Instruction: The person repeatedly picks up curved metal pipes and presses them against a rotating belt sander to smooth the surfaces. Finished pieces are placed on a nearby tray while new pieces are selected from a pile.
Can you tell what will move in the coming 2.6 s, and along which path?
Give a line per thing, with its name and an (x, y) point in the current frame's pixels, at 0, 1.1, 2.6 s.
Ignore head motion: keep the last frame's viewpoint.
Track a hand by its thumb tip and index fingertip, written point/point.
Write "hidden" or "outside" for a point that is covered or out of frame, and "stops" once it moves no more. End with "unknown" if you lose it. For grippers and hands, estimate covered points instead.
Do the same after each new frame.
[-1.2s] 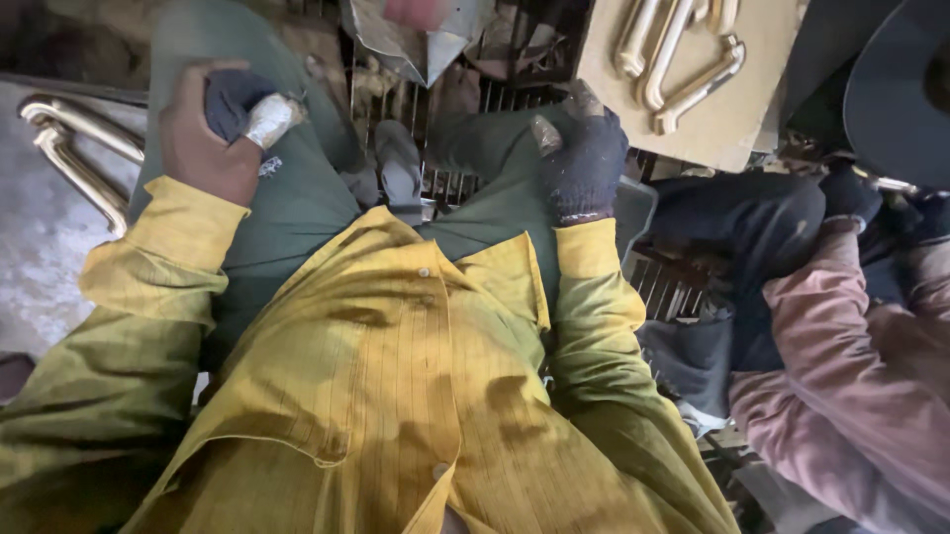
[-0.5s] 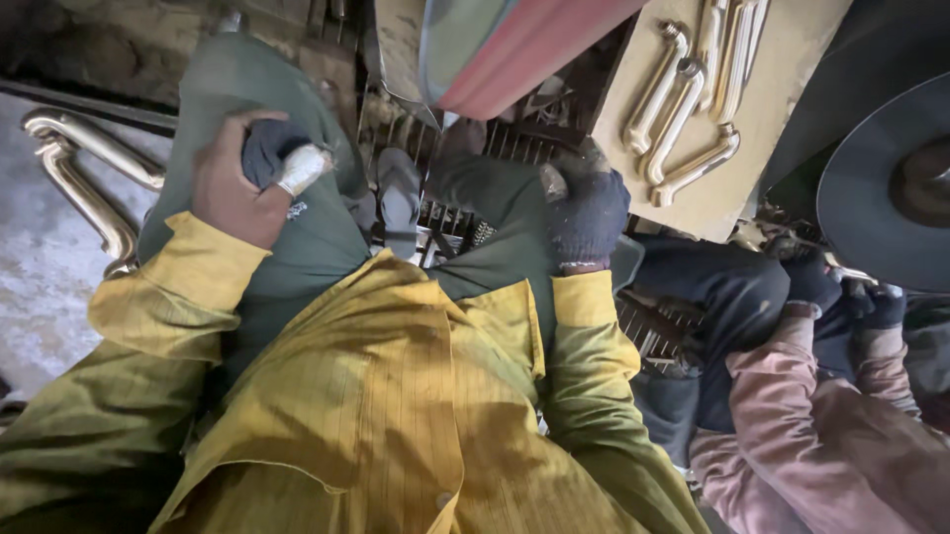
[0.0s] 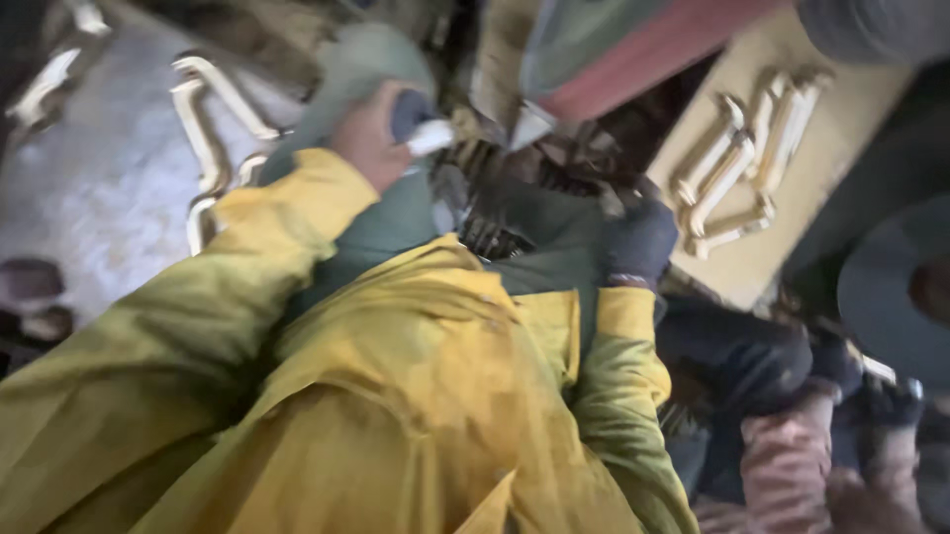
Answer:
dark cloth pad: (410, 113) (178, 221) (155, 167)
left hand: (416, 144)/(412, 93) (208, 221)/(180, 219) (178, 186)/(153, 175)
right hand: (604, 199)/(634, 186) (519, 244)/(527, 226) (516, 252)/(532, 241)

